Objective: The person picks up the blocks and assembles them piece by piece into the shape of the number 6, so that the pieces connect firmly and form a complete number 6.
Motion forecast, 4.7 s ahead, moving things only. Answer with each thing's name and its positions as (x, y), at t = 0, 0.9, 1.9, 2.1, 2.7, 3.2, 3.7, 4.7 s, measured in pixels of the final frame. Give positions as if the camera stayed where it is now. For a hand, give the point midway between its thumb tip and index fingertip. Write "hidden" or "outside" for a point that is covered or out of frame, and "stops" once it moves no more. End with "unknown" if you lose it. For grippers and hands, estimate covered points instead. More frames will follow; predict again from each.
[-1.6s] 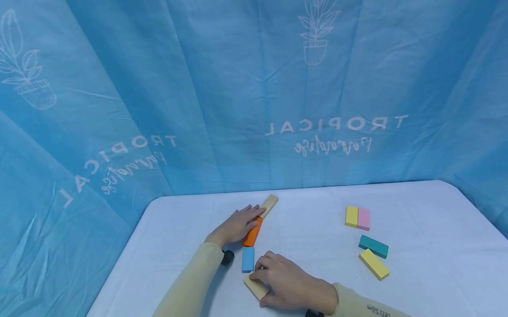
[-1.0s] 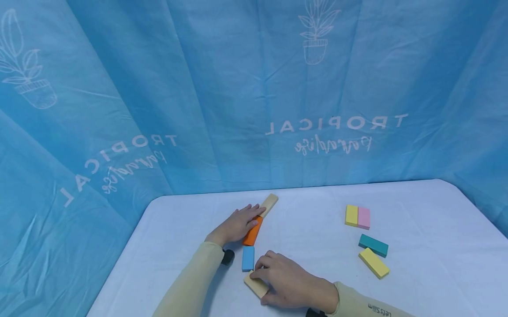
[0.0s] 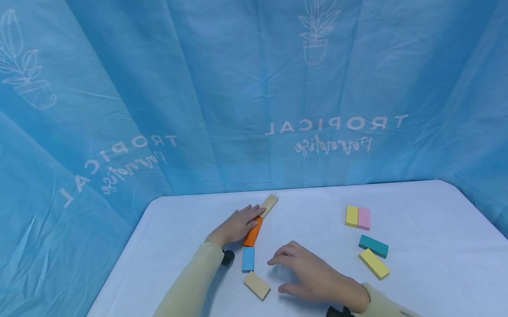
yellow block: (374, 264) (374, 264) (374, 264) (374, 264) (374, 264) (368, 265) (368, 266) (361, 263)
right hand: (266, 276) (318, 260) (352, 259) (356, 262) (360, 268) (355, 269) (357, 267) (351, 263)

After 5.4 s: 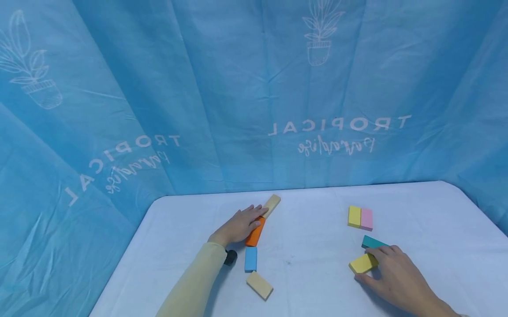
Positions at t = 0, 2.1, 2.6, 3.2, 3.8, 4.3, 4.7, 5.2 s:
yellow block: (364, 263) (308, 274) (300, 280) (292, 286) (288, 288) stops
right hand: (352, 264) (299, 276) (291, 282) (284, 288) stops

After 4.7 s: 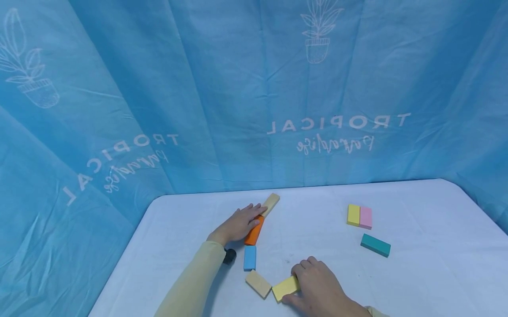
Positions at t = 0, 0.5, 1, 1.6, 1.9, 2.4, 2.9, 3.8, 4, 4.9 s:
right hand: (281, 288) (282, 287) (283, 283) (306, 259) (323, 250) (345, 240) (358, 235) (362, 245) (358, 244) (359, 249)

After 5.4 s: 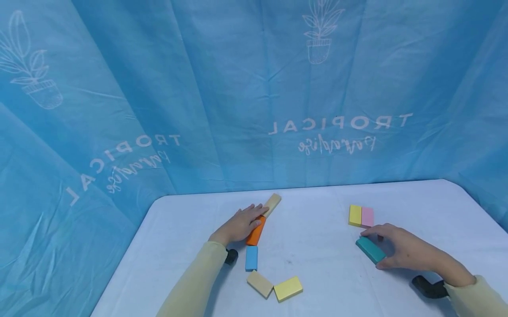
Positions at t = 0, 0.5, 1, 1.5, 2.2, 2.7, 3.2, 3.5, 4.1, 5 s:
teal block: (371, 250) (369, 250) (362, 252) (350, 252) (332, 254) (322, 257) (312, 262) (310, 261) (309, 263) (308, 265)
right hand: (360, 250) (358, 249) (351, 250) (339, 251) (321, 255) (312, 259) (302, 264) (300, 264) (297, 265) (304, 268)

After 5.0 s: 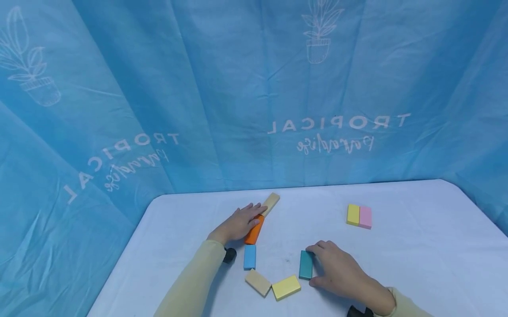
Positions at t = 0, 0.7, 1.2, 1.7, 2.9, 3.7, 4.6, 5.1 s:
right hand: (302, 267) (301, 267) (299, 266) (298, 266) (326, 230) (348, 212) (357, 216) (355, 216)

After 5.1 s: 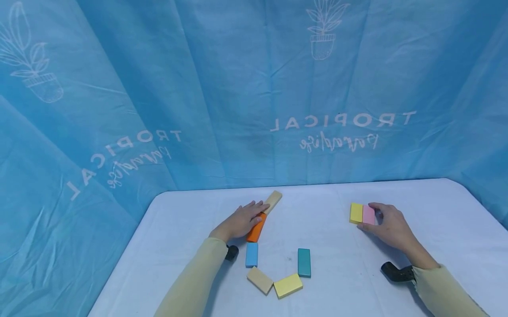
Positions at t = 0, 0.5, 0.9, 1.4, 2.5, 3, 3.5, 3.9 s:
pink block: (368, 215) (370, 215) (372, 213) (365, 212) (333, 218) (315, 221) (306, 227) (302, 232)
right hand: (358, 215) (360, 216) (362, 213) (355, 213) (322, 218) (305, 221) (297, 227) (291, 231)

